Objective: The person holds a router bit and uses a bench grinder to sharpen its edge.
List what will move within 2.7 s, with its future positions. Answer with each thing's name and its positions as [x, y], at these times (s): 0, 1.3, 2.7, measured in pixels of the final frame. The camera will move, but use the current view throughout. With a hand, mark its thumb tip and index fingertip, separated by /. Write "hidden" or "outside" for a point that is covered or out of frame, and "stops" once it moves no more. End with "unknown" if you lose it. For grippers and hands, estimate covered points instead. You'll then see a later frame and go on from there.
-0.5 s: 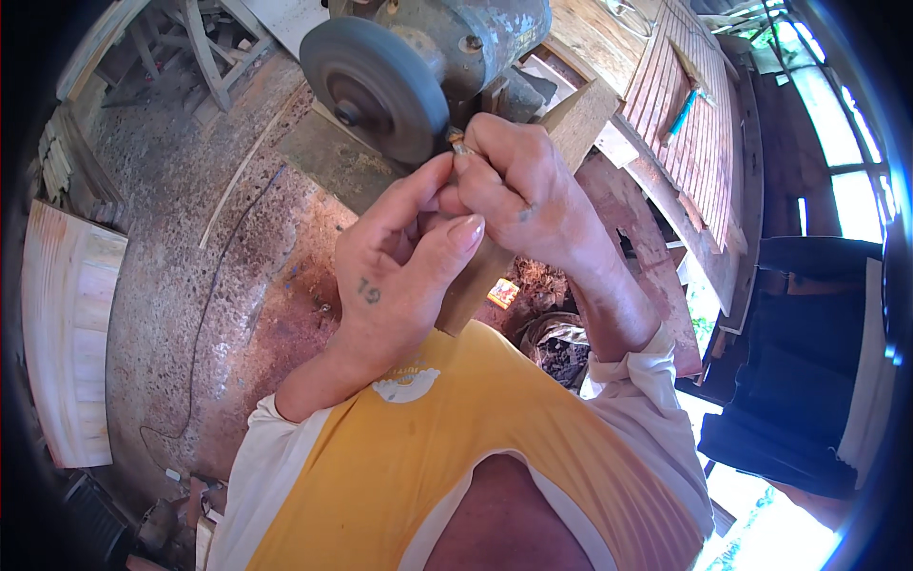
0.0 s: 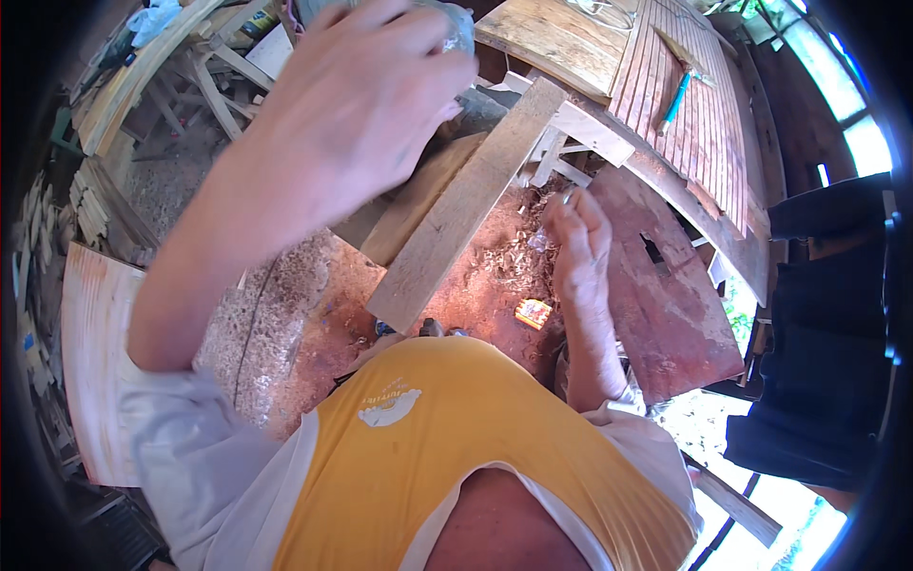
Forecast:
small metal router bit: [566, 196] hidden [265, 276]
left hand: [454, 79]/[479, 57] [251, 20]/outside [214, 319]/[212, 319]
right hand: [563, 203]/[565, 230] [503, 346]/[508, 350] [265, 276]/[270, 279]

